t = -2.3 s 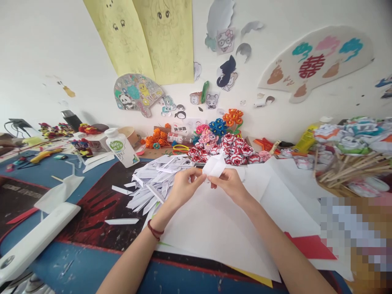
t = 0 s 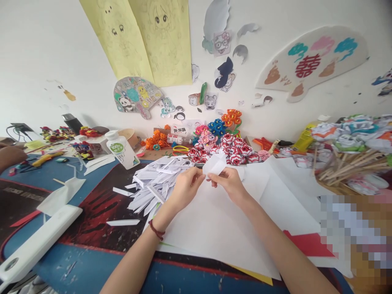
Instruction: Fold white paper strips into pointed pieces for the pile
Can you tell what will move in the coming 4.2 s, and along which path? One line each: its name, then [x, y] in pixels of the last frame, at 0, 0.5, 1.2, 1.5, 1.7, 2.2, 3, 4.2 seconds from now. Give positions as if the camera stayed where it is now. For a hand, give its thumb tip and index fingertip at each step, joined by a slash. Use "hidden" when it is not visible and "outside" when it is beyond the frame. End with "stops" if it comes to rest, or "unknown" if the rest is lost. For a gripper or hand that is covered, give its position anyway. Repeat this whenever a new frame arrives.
white paper strip: [214, 165] [211, 177] [219, 190] [220, 190] [218, 190] [220, 192] [218, 194] [218, 195]
left hand: [204, 175]/[203, 180] [199, 180]/[199, 181] [207, 192]/[211, 192] [210, 192]/[211, 188] [207, 192]/[208, 191] [209, 190]/[210, 190] [210, 197]/[210, 195] [209, 200]/[211, 201]
right hand: [209, 175]/[208, 177] [220, 172]/[219, 173] [225, 192]/[228, 193] [227, 192]/[229, 191] [226, 191]/[228, 191] [234, 182]/[238, 189] [226, 190]/[223, 193] [235, 198]/[226, 198]

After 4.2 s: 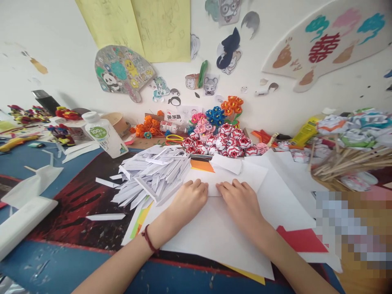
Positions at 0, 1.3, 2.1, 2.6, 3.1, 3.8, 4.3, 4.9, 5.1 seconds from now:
white paper strip: [213, 189] [215, 196] [214, 179] [212, 190] stops
left hand: [203, 194]/[205, 195] [209, 187]/[205, 190] [205, 182]/[204, 187] [202, 188]/[203, 188] [203, 187]/[207, 188] [207, 196]/[205, 196] [203, 195]/[203, 199] [203, 195]/[202, 197] [204, 193]/[203, 195]
right hand: [231, 193]/[221, 192] [220, 190]/[220, 195] [219, 185]/[217, 183] [221, 192]/[222, 195] [222, 190]/[218, 187] [223, 190]/[217, 193] stops

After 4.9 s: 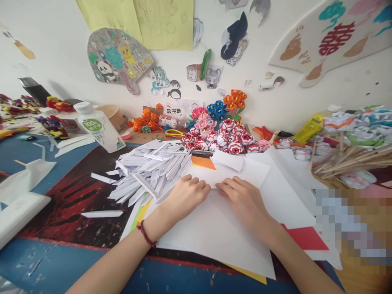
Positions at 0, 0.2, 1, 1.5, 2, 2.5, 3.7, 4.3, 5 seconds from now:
left hand: [204, 192]/[203, 194] [205, 190]/[204, 192] [202, 184]/[202, 186] [205, 184]/[201, 186] [207, 188]/[205, 189] [207, 191]/[204, 192] [209, 186]/[209, 186] [206, 187]/[204, 189] [203, 193]/[201, 193]

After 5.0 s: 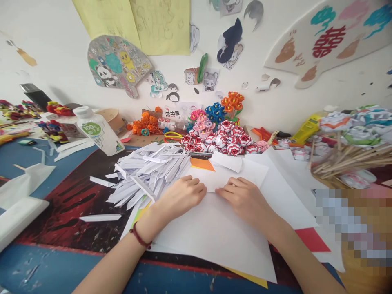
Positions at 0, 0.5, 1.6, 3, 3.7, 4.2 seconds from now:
white paper strip: hidden hidden hidden [219, 159] [219, 152] [201, 173]
left hand: [201, 194]/[200, 195] [205, 190]/[202, 194] [209, 187]/[206, 190] [155, 150]/[154, 146] [196, 170]/[196, 159] [203, 171]/[206, 169]
right hand: [223, 191]/[219, 195] [221, 191]/[220, 194] [230, 187]/[225, 194] [225, 163]/[224, 162] [227, 157]/[227, 163] [203, 172]/[204, 175]

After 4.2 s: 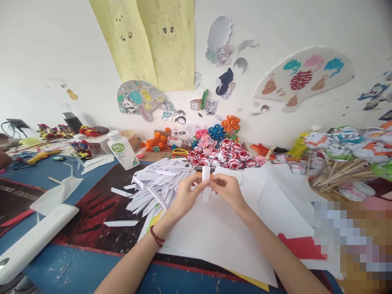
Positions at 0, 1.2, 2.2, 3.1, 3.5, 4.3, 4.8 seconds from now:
white paper strip: [206, 183] [205, 190] [205, 193] [203, 200] [205, 202] [211, 194] [214, 189]
left hand: [208, 181]/[210, 180] [204, 180]/[205, 183] [206, 182]/[206, 186] [204, 180]/[203, 184] [205, 181]/[204, 188] [209, 183]/[209, 189] [212, 186]/[211, 195]
right hand: [208, 182]/[209, 185] [210, 181]/[211, 183] [211, 179]/[209, 183] [208, 185]/[208, 190] [209, 184]/[210, 190] [216, 176]/[216, 182] [221, 173]/[220, 178]

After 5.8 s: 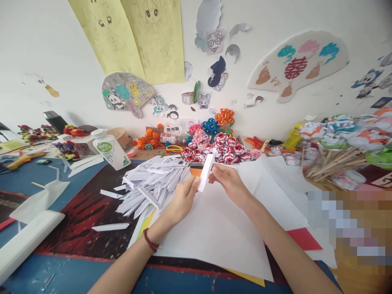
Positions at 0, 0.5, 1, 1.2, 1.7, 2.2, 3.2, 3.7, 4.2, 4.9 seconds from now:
white paper strip: [206, 172] [199, 179] [200, 189] [199, 192] [204, 188] [204, 181] [208, 190] stops
left hand: [199, 179]/[197, 193] [197, 178]/[194, 183] [192, 178]/[192, 183] [191, 178]/[192, 179] [194, 178]/[195, 178] [196, 176]/[196, 178] [197, 179]/[197, 181] [198, 180]/[197, 182] [197, 179]/[196, 181] [191, 174]/[196, 175]
right hand: [213, 168]/[205, 168] [200, 187]/[197, 182] [198, 183]/[197, 184] [197, 185]/[195, 184] [201, 182]/[204, 190] [203, 181]/[214, 191] [202, 185]/[199, 187] stops

